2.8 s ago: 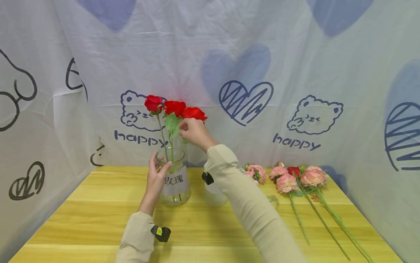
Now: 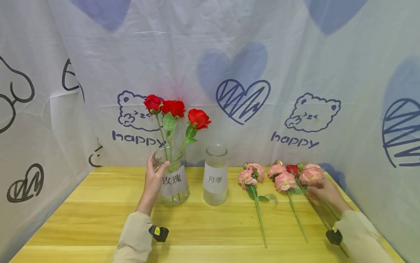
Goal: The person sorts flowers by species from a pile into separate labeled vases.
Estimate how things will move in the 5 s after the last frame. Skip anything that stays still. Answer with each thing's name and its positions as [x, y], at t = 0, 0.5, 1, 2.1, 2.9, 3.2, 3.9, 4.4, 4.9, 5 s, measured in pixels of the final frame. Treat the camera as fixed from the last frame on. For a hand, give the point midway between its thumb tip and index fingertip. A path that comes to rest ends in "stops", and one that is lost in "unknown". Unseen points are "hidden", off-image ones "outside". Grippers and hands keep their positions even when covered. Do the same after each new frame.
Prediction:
red rosebud on bare stem: [293, 171] [293, 171] hidden [302, 151] [309, 137] [308, 135] [319, 139] [314, 137] [301, 125] [298, 124]

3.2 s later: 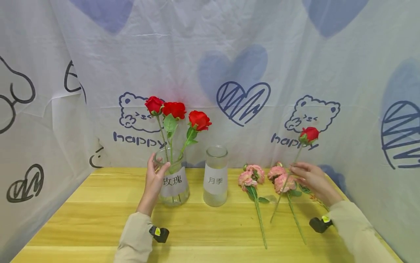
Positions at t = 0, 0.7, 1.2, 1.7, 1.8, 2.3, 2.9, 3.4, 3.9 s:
red rosebud on bare stem: [308, 137] [319, 141] [313, 138] [301, 127] [298, 125] [282, 123] [266, 117] [240, 91] [194, 83]
right hand: [283, 164] [278, 161] [272, 151] [259, 137] [257, 135] [243, 129] [227, 127] [203, 120] [182, 124]

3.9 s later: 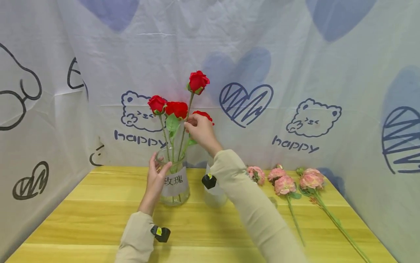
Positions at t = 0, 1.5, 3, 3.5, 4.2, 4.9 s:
red rosebud on bare stem: [198, 83] [147, 120] stops
left hand: [164, 155] [164, 155] [207, 163] [215, 166] stops
right hand: [185, 124] [187, 137] [255, 160] [258, 176] [256, 195] [253, 201]

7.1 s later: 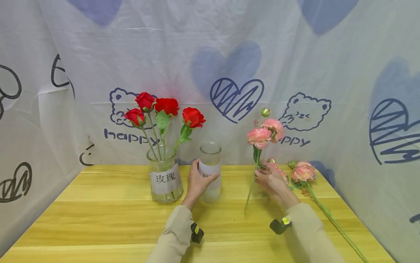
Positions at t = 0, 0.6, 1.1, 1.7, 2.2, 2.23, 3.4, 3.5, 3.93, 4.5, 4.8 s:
pink flower sprig with bud: [261, 140] [267, 117] [272, 97] [269, 100] [264, 106] [263, 106] [215, 121] [215, 137] stops
right hand: [253, 165] [252, 143] [248, 122] [241, 117] [238, 124] [237, 124] [222, 132] [224, 133] [234, 137] [262, 147] [270, 160]

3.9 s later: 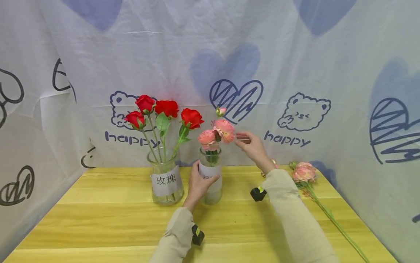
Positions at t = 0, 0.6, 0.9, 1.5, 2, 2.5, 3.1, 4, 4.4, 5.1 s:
pink flower sprig with bud: [272, 167] [272, 167] [272, 167] [272, 167] [272, 167] [276, 179] [270, 173] [277, 148] [286, 140] [293, 128]
right hand: [234, 138] [262, 147] [271, 161] [281, 180] [279, 191] [280, 191] [275, 188] [270, 167] [271, 157] [271, 142]

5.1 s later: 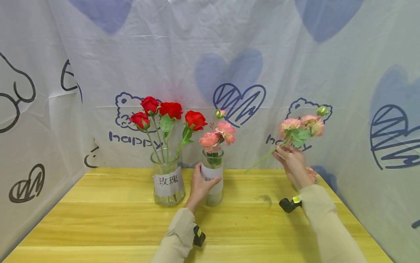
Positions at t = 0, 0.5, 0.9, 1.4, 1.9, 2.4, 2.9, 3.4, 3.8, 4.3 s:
pink flower sprig with bud: [295, 131] [292, 123] [284, 120] [275, 120] [263, 112] [230, 107] [218, 117] [227, 129] stops
right hand: [273, 145] [267, 135] [259, 129] [250, 128] [240, 127] [224, 132] [219, 140] [232, 145] [243, 149] [258, 152]

